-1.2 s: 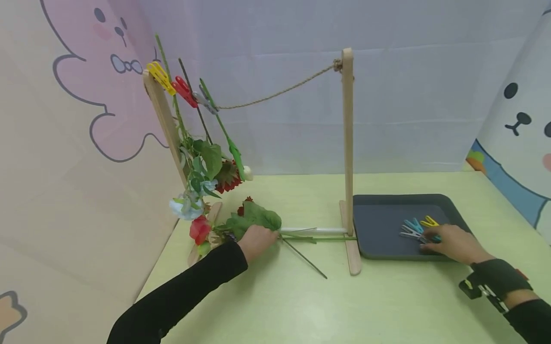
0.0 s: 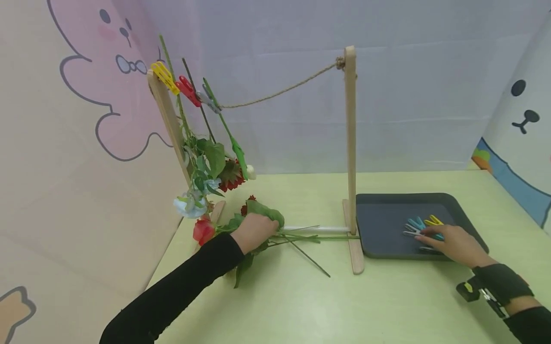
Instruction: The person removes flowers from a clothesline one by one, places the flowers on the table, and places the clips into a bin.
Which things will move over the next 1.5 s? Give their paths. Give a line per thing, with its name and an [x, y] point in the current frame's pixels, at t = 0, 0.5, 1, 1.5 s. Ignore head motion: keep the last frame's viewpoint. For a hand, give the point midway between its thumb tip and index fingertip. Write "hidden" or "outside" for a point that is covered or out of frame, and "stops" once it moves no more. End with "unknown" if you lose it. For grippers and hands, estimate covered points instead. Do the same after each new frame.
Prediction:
left hand: [270, 234] [263, 232] [249, 205] [228, 146]
right hand: [417, 238] [411, 235] [345, 206] [239, 113]

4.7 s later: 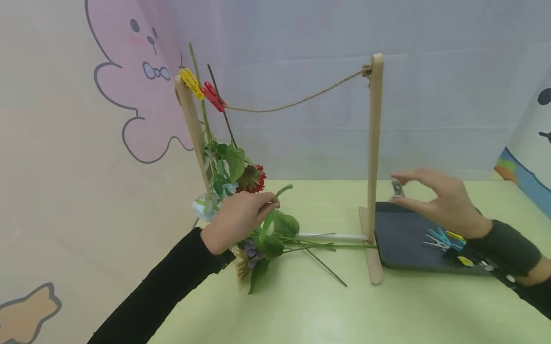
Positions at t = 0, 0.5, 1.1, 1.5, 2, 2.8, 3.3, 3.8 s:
white tulip with green stem: hidden [290, 229] [259, 234] [259, 232] [258, 233] [255, 242] stops
gray clothespin: hidden [440, 230] [420, 251] [422, 252] [421, 250] hidden hidden hidden

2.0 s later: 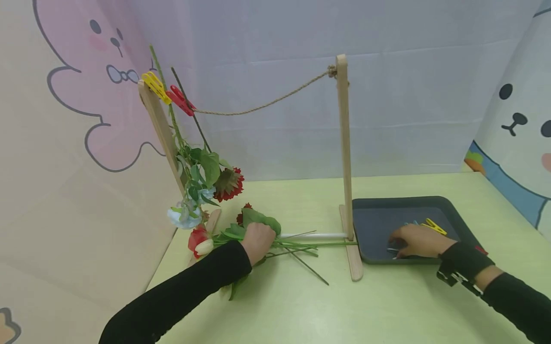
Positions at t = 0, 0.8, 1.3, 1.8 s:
left hand: [263, 240] [253, 231] [231, 205] [209, 169]
right hand: [392, 253] [374, 239] [297, 207] [212, 106]

